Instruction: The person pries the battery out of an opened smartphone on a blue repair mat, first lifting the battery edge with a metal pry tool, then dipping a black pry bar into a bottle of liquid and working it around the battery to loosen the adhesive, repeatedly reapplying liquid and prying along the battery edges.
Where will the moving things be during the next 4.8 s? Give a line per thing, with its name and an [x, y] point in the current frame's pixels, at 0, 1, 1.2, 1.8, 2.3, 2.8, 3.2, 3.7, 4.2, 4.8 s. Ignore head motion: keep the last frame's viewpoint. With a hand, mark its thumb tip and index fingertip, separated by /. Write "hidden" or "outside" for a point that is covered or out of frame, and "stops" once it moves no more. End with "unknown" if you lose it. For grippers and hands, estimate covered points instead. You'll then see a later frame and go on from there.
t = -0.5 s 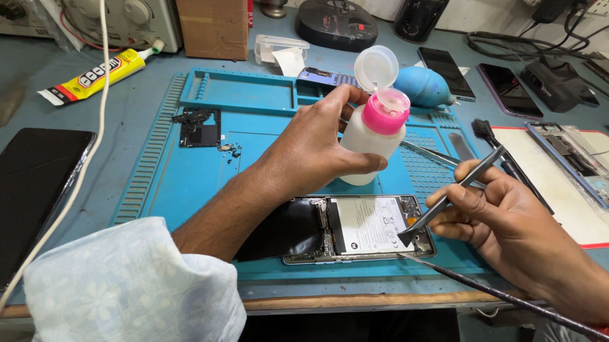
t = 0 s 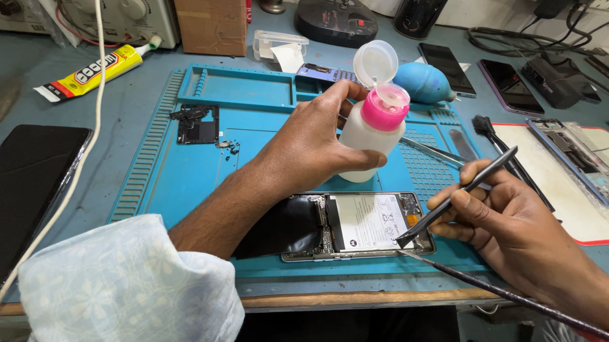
black pry bar: [458, 196] [526, 27] [491, 35] [463, 86] [457, 187] [457, 197] [467, 196] [524, 33] [464, 52] [457, 183]
right hand: [465, 191]/[461, 182] [517, 26]/[523, 19] [482, 27]/[486, 26] [473, 76]/[471, 81] [466, 181]/[460, 175] [466, 194]/[460, 183] [471, 201]/[474, 188] [533, 24]/[545, 18] [461, 46]/[458, 47] [465, 173]/[458, 170]

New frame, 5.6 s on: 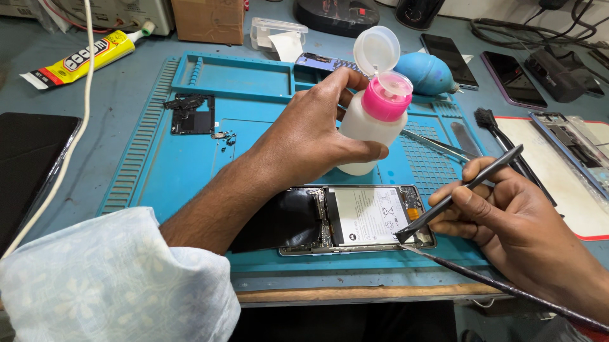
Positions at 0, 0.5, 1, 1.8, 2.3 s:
black pry bar: [460, 192] [464, 193] [523, 92] [457, 62] [460, 180]
right hand: [468, 189]/[462, 179] [470, 193]/[468, 180] [552, 83]/[565, 68] [462, 47]/[460, 53] [468, 172]/[460, 166]

